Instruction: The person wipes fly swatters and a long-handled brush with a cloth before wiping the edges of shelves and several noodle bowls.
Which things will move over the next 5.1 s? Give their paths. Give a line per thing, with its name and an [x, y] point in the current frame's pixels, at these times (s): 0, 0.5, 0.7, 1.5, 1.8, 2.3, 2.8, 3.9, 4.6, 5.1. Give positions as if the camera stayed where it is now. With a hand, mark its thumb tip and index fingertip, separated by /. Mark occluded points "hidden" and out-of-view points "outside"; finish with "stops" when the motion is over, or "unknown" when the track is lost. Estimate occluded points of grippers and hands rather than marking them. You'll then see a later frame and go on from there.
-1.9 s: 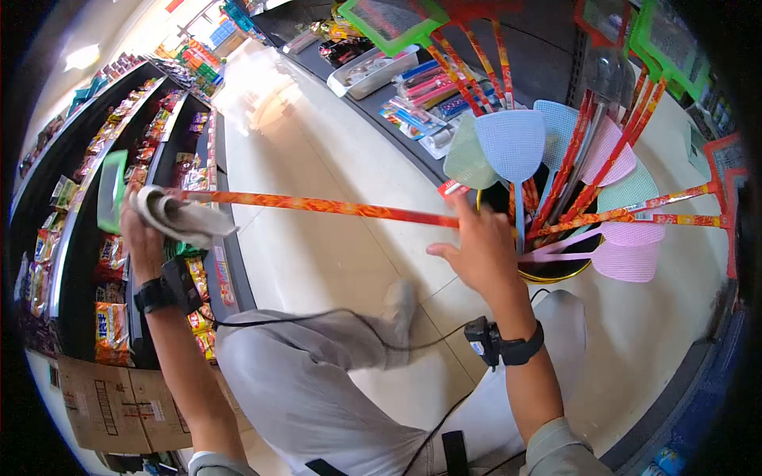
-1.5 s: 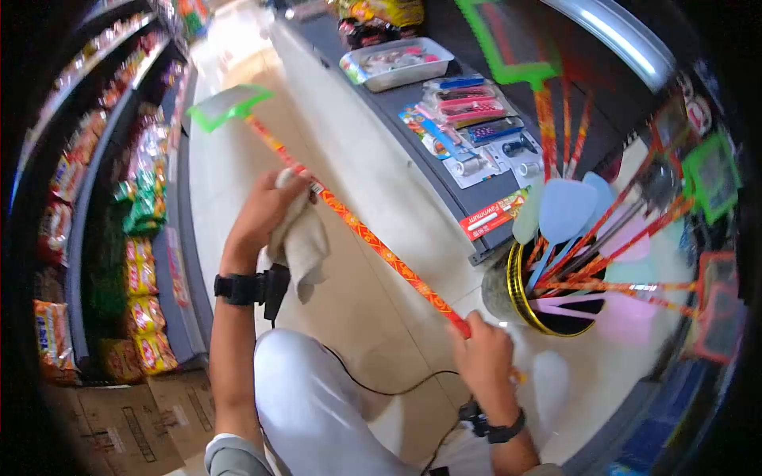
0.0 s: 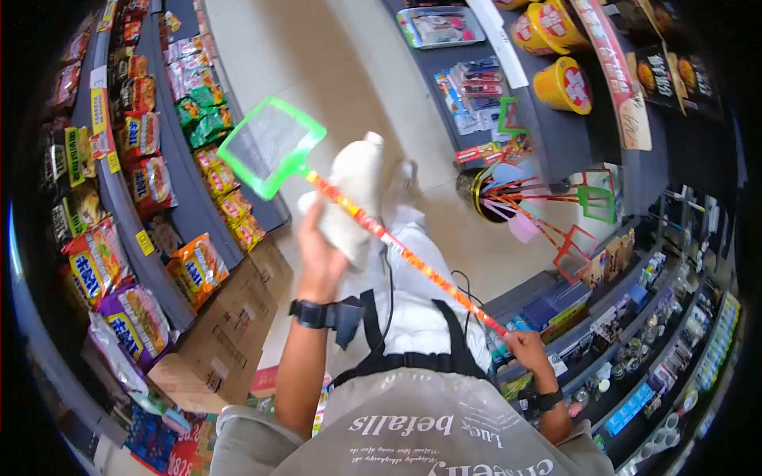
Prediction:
green fly swatter with red-orange handle: [371, 226] [366, 103] [386, 141] [442, 144] [449, 137] [439, 106] [434, 15] [400, 93] [364, 115] [381, 98]
white cleaning cloth: [354, 196] [416, 106] [372, 89] [432, 138] [409, 134] outside [415, 57] [265, 36] [289, 75] [371, 23]
left hand: [316, 197]/[334, 184] [378, 75]/[402, 76] [332, 60]/[359, 62] [428, 120]/[431, 135] [398, 116]/[397, 125] [351, 54]/outside [397, 120]/[437, 83] outside/[274, 5] [253, 39]/[298, 49] [242, 25]/outside
right hand: [506, 336]/[511, 349] [531, 260]/[537, 275] [533, 274]/[541, 287] [496, 237]/[492, 234] [496, 234]/[490, 234] [501, 218]/[495, 216] [508, 183]/[502, 175] [516, 267]/[517, 288] [506, 255]/[510, 279] [520, 270]/[520, 299]

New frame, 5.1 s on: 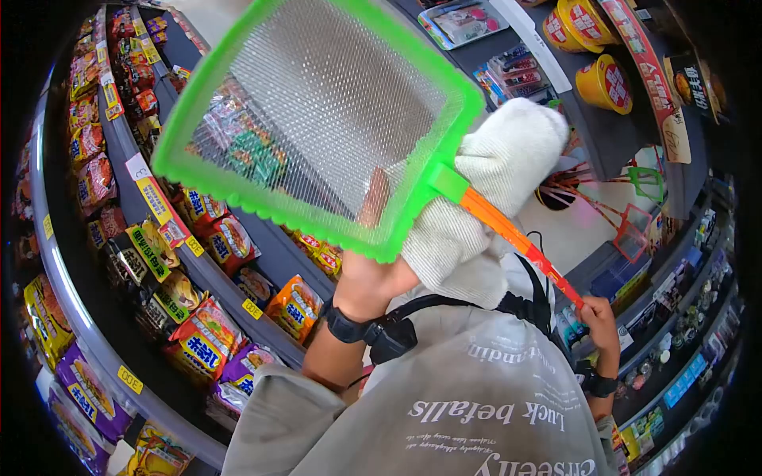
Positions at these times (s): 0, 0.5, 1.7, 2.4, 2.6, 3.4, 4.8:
green fly swatter with red-orange handle: [474, 202] [478, 228] [401, 141] [347, 144] [362, 139] [324, 124] [340, 112]
white cleaning cloth: [482, 196] [498, 210] [500, 190] [423, 156] [515, 210] [495, 214] [455, 207]
left hand: [349, 189]/[424, 160] [350, 226]/[426, 198] [480, 182]/[483, 153] [383, 149]/[396, 131] [478, 186]/[486, 170] [462, 186]/[463, 169] [387, 145]/[423, 139]
right hand: [582, 304]/[582, 321] [593, 310]/[592, 325] [545, 263]/[554, 277] [569, 275]/[578, 285] [542, 249]/[554, 261] [533, 256]/[542, 267] [483, 221]/[474, 198]

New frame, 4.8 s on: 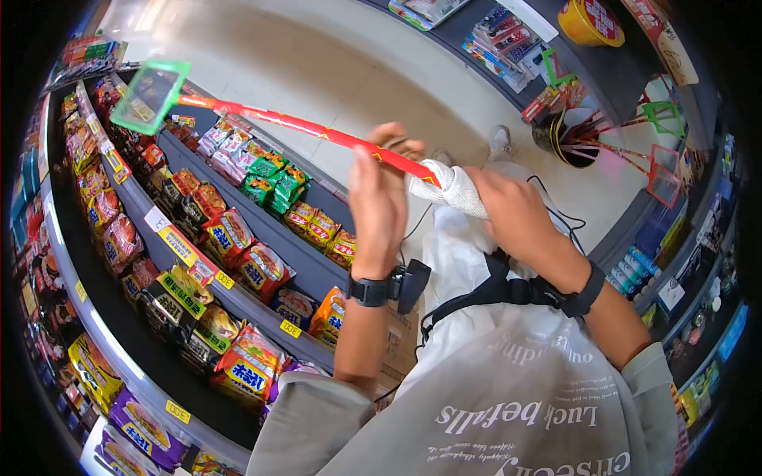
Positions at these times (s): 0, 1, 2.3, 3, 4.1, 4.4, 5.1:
green fly swatter with red-orange handle: [304, 126] [363, 127] [433, 191] [407, 248] [455, 70] [523, 153] [507, 141]
white cleaning cloth: [455, 190] [549, 233] [642, 259] [663, 258] [609, 272] [592, 233] [618, 281]
left hand: [356, 146]/[396, 127] [367, 134]/[387, 137] [347, 175]/[329, 178] [366, 228]/[346, 215] [371, 168]/[367, 164] [381, 175]/[378, 173] [380, 183]/[377, 178]
right hand: [489, 198]/[473, 175] [553, 264]/[552, 241] [652, 259]/[657, 233] [666, 258]/[672, 235] [613, 257]/[615, 242] [601, 223]/[599, 215] [622, 258]/[625, 259]

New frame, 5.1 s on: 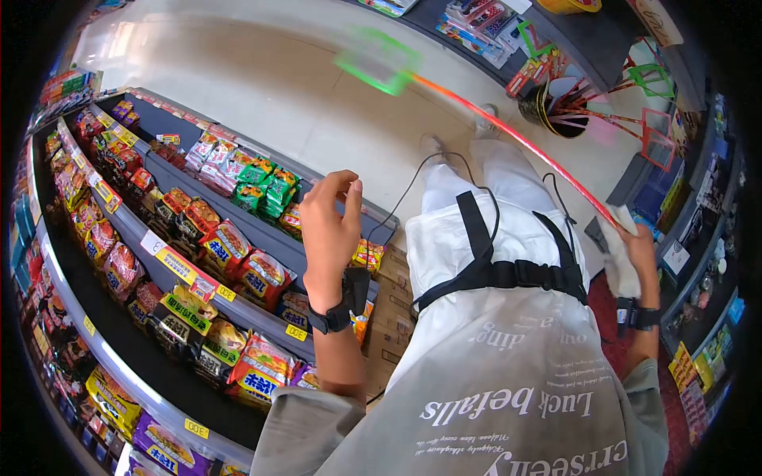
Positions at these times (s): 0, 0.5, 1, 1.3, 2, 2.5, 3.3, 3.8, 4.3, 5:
green fly swatter with red-orange handle: [491, 119] [552, 104] [524, 170] [516, 182] [595, 155] [629, 135] [629, 116] [604, 126] [568, 105] [551, 86]
white cleaning cloth: [619, 252] [640, 254] [600, 292] [582, 293] [537, 254] [518, 238] [508, 235] [508, 233] [501, 235] [511, 233]
left hand: [357, 183]/[354, 178] [404, 162]/[406, 162] [501, 198]/[498, 196] [466, 136]/[478, 140] [638, 173]/[626, 150] [693, 156]/[688, 130] [680, 127]/[671, 102] [605, 122]/[598, 110] [562, 96]/[548, 86] [540, 68]/[528, 61]
right hand: [621, 229]/[625, 229] [650, 233]/[652, 232] [605, 278]/[607, 280] [588, 282]/[585, 281] [537, 260]/[543, 252] [516, 245]/[522, 237] [508, 242]/[511, 238] [506, 241]/[510, 237] [500, 244]/[505, 237] [512, 240]/[514, 237]

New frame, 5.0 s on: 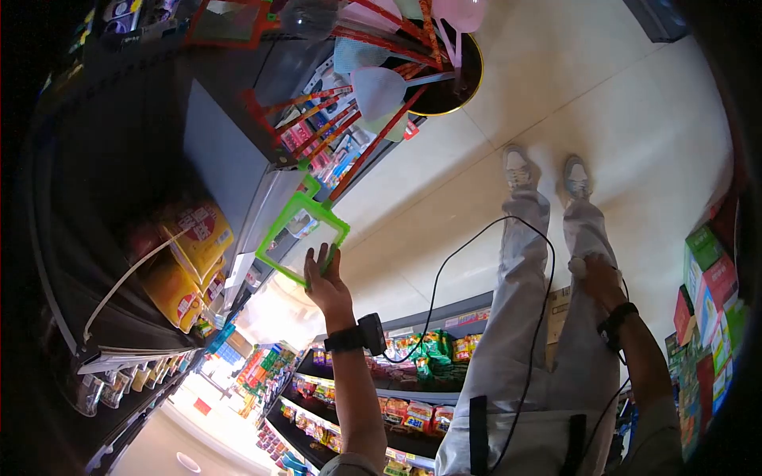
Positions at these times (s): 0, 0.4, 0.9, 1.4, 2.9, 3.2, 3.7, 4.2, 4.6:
green fly swatter with red-orange handle: [355, 167] [354, 168] [353, 168] [328, 165] hidden hidden hidden hidden hidden
white cleaning cloth: [579, 267] [579, 266] [576, 266] [557, 265] [276, 412] [240, 410] [225, 394] [227, 396] [211, 399]
left hand: [308, 260]/[311, 248] [309, 258]/[313, 246] [312, 254]/[318, 242] [299, 241]/[295, 234] [276, 423]/[270, 417] [245, 416]/[241, 413] [229, 400]/[223, 395] [229, 409]/[212, 394] [215, 398]/[205, 397]
right hand: [583, 278]/[588, 262] [583, 277]/[588, 258] [584, 281]/[585, 257] [564, 281]/[564, 254] [281, 420]/[281, 405] [241, 418]/[242, 407] [229, 404]/[227, 392] [240, 402]/[238, 395] [213, 401]/[210, 397]

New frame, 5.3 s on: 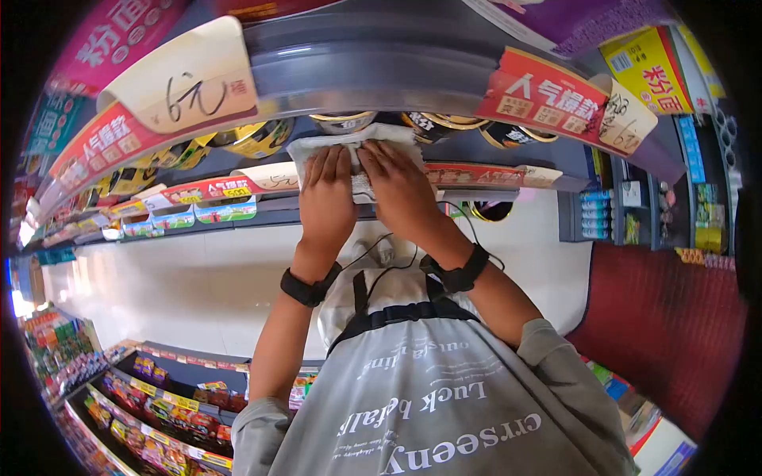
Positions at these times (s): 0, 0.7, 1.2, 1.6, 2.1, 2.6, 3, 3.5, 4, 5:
white cleaning cloth: [355, 157] [386, 160] [372, 159] [385, 163] [402, 166] [406, 167] [406, 168] [406, 169] [384, 194] [584, 123]
left hand: [343, 183]/[347, 150] [367, 180]/[381, 149] [363, 184]/[369, 157] [365, 188]/[376, 157] [382, 187]/[396, 160] [388, 193]/[402, 163] [385, 193]/[403, 158] [387, 193]/[400, 158] [358, 235]/[380, 196] [498, 170]/[578, 138]
right hand: [385, 185]/[367, 150] [413, 180]/[405, 153] [409, 182]/[391, 150] [403, 184]/[397, 151] [430, 189]/[417, 151] [431, 190]/[422, 158] [431, 193]/[420, 162] [434, 191]/[421, 160] [429, 239]/[413, 200] [572, 182]/[609, 135]

